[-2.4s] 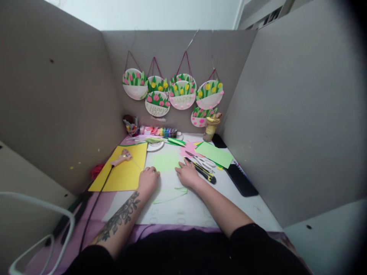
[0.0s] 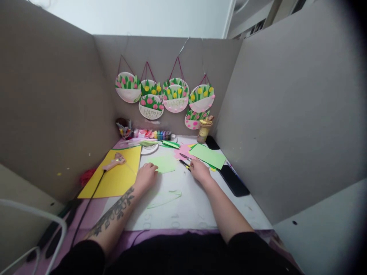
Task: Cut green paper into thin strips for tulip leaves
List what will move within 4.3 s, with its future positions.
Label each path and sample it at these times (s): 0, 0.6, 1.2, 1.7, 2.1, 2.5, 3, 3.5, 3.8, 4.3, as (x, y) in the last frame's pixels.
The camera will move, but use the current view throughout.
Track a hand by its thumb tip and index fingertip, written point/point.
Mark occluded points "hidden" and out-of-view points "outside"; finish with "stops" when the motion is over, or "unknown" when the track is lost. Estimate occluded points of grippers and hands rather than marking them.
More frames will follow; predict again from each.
black and yellow utility knife: (193, 168) (189, 169) (192, 169) (193, 171) (191, 173) (192, 168) (180, 171) (187, 166) stops
small light green paper sheet: (161, 163) (161, 165) (161, 164) (161, 164) (161, 164) (160, 166) (152, 162) (157, 163) stops
left hand: (155, 171)/(158, 169) (158, 171)/(161, 173) (170, 173)/(166, 173) (170, 173)/(167, 174) (167, 174)/(167, 173) (160, 172)/(161, 174) (156, 169)/(157, 171) (158, 170)/(162, 170) (162, 172)/(166, 171) (165, 170)/(163, 172)
right hand: (192, 166)/(190, 165) (189, 169)/(185, 165) (191, 170)/(186, 170) (191, 172)/(186, 172) (191, 174)/(186, 174) (191, 169)/(186, 164) (181, 174)/(178, 167) (186, 167)/(179, 164) stops

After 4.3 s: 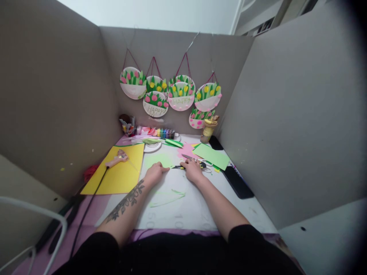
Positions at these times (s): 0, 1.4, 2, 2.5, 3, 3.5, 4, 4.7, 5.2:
right hand: (188, 170)/(181, 166) (187, 169)/(179, 165) (184, 170)/(176, 167) (183, 172)/(175, 168) (182, 172)/(174, 169) (189, 167)/(182, 162) (189, 168)/(181, 164) (181, 174)/(173, 170) (181, 174)/(173, 171)

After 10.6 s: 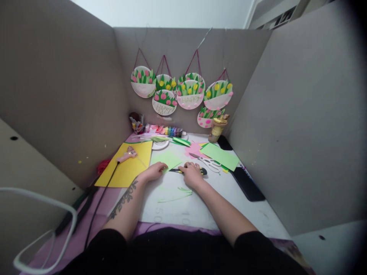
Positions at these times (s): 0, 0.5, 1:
left hand: (159, 173)/(167, 168) (166, 170)/(166, 171) (165, 169)/(166, 171)

